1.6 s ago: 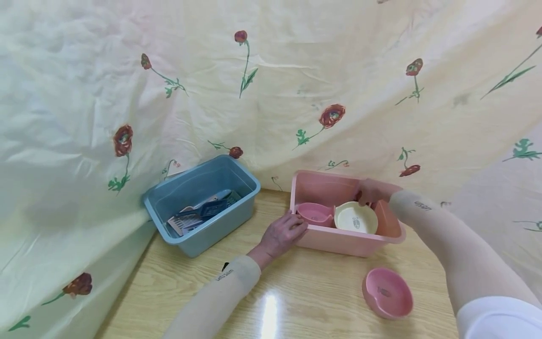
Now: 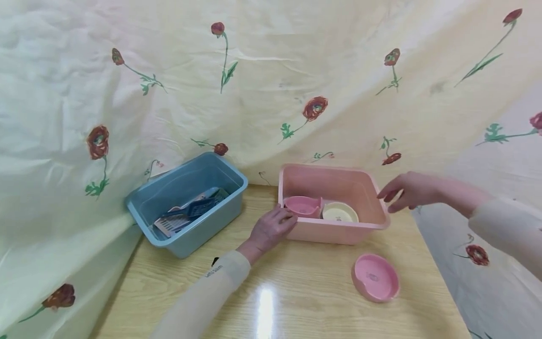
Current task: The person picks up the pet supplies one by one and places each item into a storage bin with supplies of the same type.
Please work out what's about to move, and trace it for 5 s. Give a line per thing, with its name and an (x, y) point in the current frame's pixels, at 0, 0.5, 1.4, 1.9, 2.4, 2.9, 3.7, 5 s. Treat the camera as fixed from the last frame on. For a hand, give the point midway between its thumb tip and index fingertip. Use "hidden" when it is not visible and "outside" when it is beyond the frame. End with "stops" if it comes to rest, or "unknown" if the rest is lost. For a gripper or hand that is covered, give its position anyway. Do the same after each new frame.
pink cat-ear pet bowl: (376, 278) (376, 278) (376, 278) (377, 278) (374, 281) (373, 283) (372, 286) (382, 208)
right hand: (392, 208) (408, 247) (397, 259) (391, 261) (388, 265) (388, 267) (388, 267) (393, 188)

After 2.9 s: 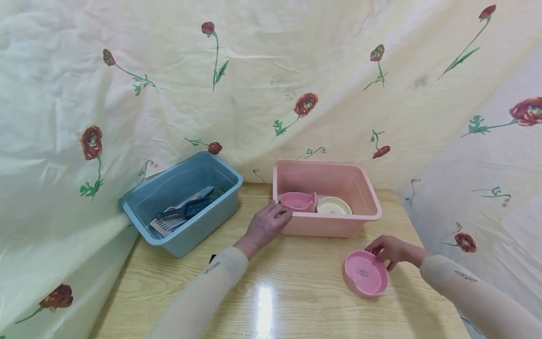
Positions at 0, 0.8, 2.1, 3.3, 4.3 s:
pink cat-ear pet bowl: (366, 273) (365, 275) (372, 200) (355, 184) (344, 195)
right hand: (381, 258) (380, 257) (382, 181) (365, 167) (351, 179)

